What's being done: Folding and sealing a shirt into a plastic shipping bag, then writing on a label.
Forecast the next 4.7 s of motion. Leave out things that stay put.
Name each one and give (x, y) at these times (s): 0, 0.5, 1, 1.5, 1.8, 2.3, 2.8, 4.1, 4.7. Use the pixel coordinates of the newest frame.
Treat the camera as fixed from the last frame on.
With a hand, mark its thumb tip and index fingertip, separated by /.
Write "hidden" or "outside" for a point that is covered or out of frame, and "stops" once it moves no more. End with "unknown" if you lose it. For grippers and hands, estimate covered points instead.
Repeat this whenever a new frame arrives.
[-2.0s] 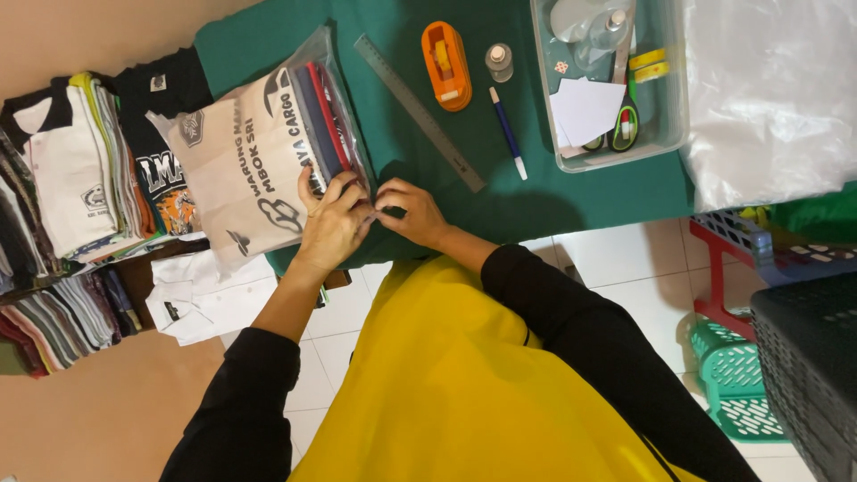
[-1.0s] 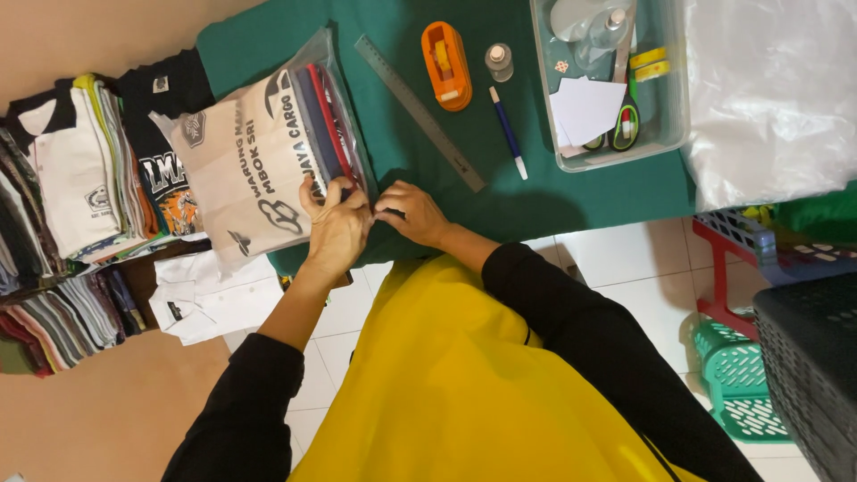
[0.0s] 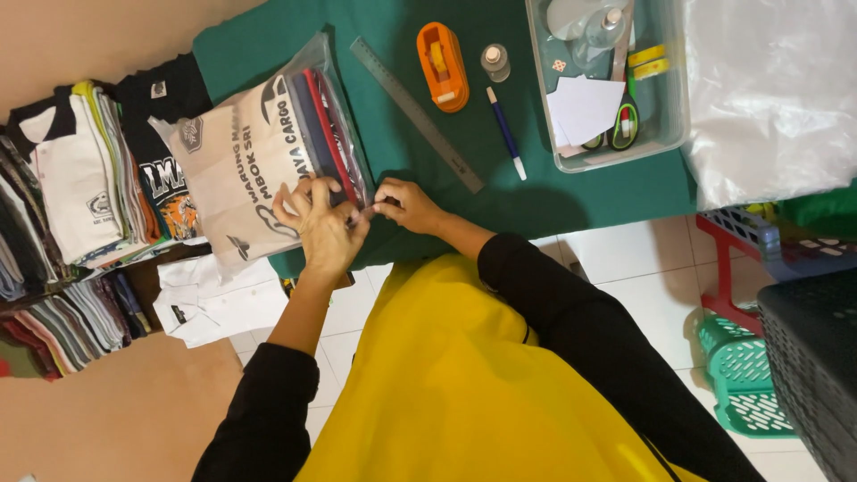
clear plastic bag of folded shirts: (260, 154) (261, 153) (263, 156) (262, 158) (257, 157) (252, 166) (245, 173) (248, 169) (257, 165)
right hand: (374, 209)/(380, 208) (368, 210)/(370, 214) (385, 191)/(376, 196) (383, 187)/(373, 189) (383, 135)/(361, 117) (442, 99)/(454, 80) (451, 84)/(452, 85) (453, 124)/(453, 124) (397, 197)/(393, 193)

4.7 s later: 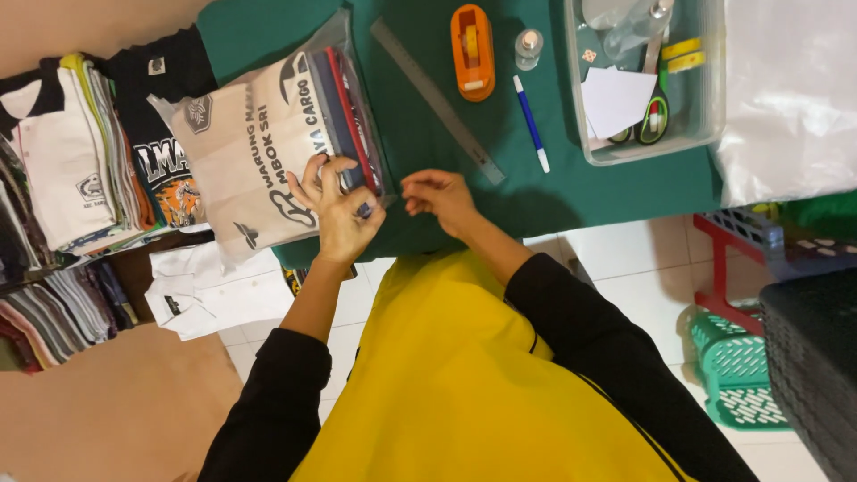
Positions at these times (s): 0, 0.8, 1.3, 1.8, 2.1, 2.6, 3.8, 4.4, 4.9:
left hand: (377, 207)/(368, 213) (381, 206)/(370, 214) (384, 206)/(370, 214) (382, 204)/(372, 214) (379, 207)/(370, 214) (371, 193)/(357, 186) (338, 22)/(303, 12) (326, 28)/(325, 24) (318, 21)/(331, 25)
right hand: (412, 184)/(407, 180) (393, 197)/(387, 194) (388, 200)/(383, 195) (384, 196)/(385, 178) (382, 191)/(385, 178) (366, 133)/(374, 133) (361, 30)/(357, 5) (338, 36)/(337, 33) (352, 35)/(347, 27)

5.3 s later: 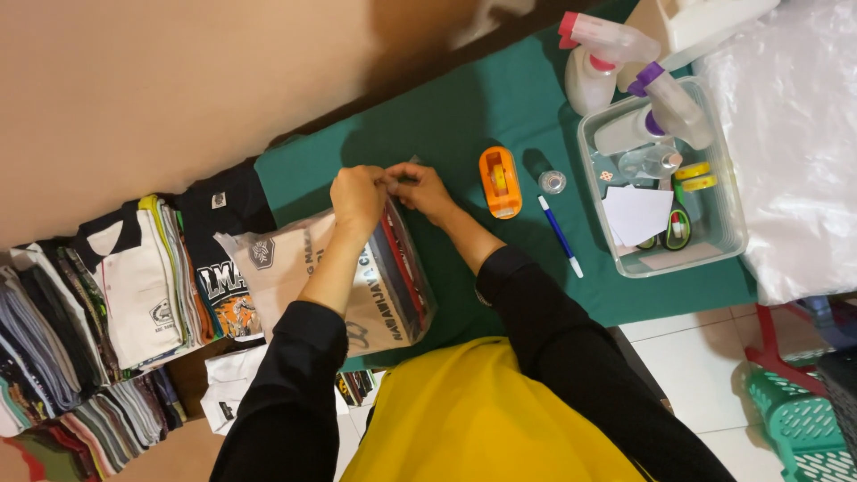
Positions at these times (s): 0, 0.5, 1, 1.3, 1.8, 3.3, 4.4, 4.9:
left hand: (382, 181)/(390, 179) (380, 181)/(390, 179) (387, 185)/(380, 184) (386, 183)/(382, 185) (384, 187)/(380, 189) (379, 203)/(384, 202) stops
right hand: (389, 186)/(383, 176) (394, 176)/(382, 174) (393, 181)/(387, 178) (393, 188)/(380, 173) (388, 186)/(382, 183) (441, 226)/(436, 216) (501, 208)/(500, 210) (503, 216)/(500, 218)

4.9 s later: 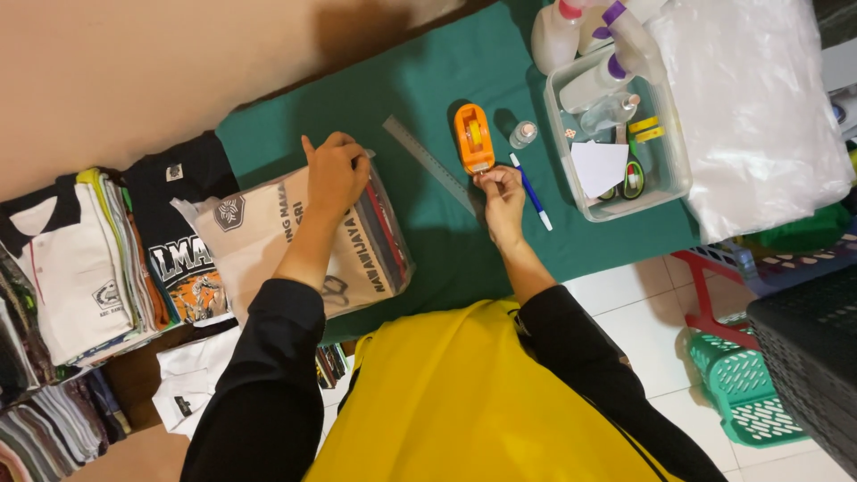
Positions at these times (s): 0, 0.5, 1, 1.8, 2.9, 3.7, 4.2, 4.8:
clear plastic bag of folded shirts: (307, 244) (309, 240) (311, 240) (310, 238) (313, 242) (306, 250) (337, 248) (320, 250)
left hand: (361, 155)/(366, 159) (362, 152)/(367, 158) (364, 155)/(367, 158) (365, 153)/(368, 158) (363, 157)/(365, 161) (348, 163)/(355, 155) (273, 249)/(241, 253) (208, 281)/(240, 273)
right hand: (485, 177)/(483, 178) (470, 187)/(469, 186) (384, 155)/(381, 156) (375, 155)/(375, 150) (391, 190)/(372, 161) (392, 204)/(376, 190) (381, 209)/(403, 171) (395, 196)/(395, 196)

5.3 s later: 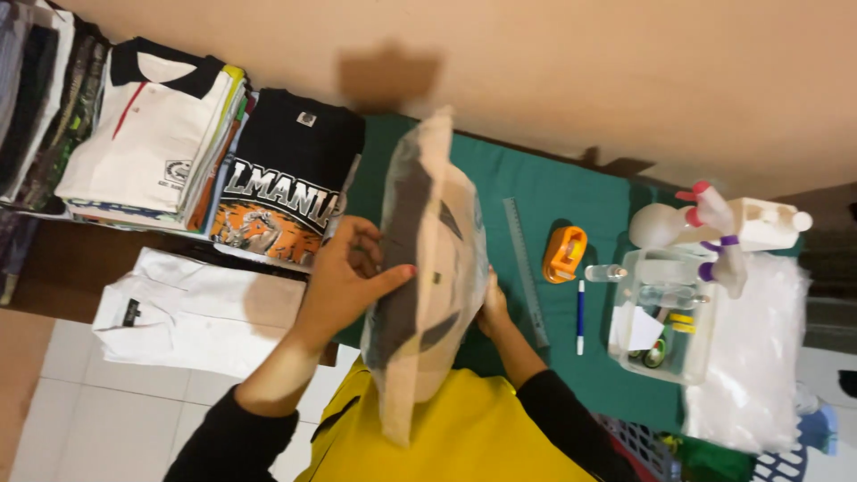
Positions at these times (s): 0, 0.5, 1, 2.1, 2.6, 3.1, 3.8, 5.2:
clear plastic bag of folded shirts: (426, 268) (472, 282) (478, 293) (485, 290) (484, 299) (490, 294) (487, 292) (482, 293)
left hand: (408, 270)/(383, 238) (492, 249)/(436, 181) (521, 215)/(508, 173) (523, 162)/(525, 153) (510, 170)/(519, 165) (515, 167)/(520, 166) (515, 182)/(518, 177) (500, 184)/(509, 176)
right hand: (492, 266)/(470, 272) (531, 227)/(532, 186) (522, 170)/(518, 173) (532, 172)/(529, 161) (534, 178)/(533, 171) (535, 179)/(533, 175) (534, 185)/(534, 175) (523, 187)/(526, 190)

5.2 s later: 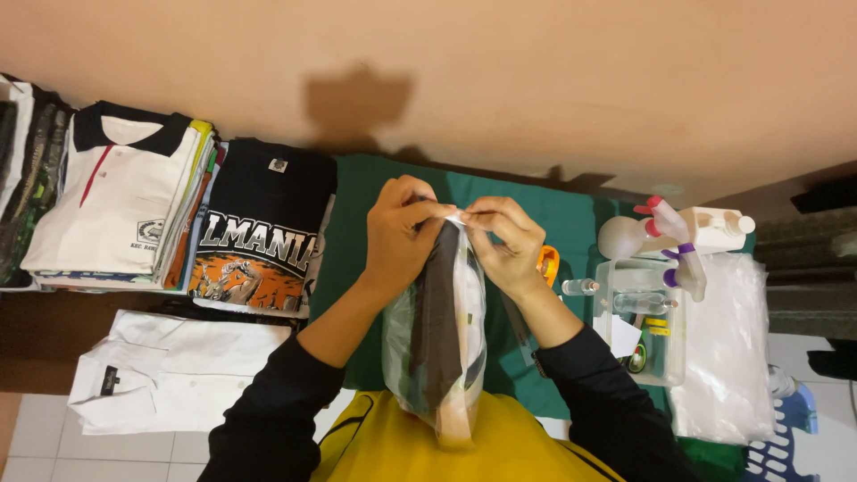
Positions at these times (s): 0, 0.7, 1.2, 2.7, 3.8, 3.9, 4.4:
clear plastic bag of folded shirts: (437, 321) (440, 323) (441, 319) (451, 298) (459, 292) stops
left hand: (443, 214)/(450, 207) (440, 217)/(448, 212) (439, 236)/(449, 227) (451, 221)/(448, 202) (454, 213)/(454, 194) stops
right hand: (466, 215)/(468, 218) (475, 228)/(468, 225) (488, 228)/(477, 227) (555, 280)/(557, 280) (548, 295)/(548, 294) (550, 294)/(548, 294) (549, 292)/(549, 287)

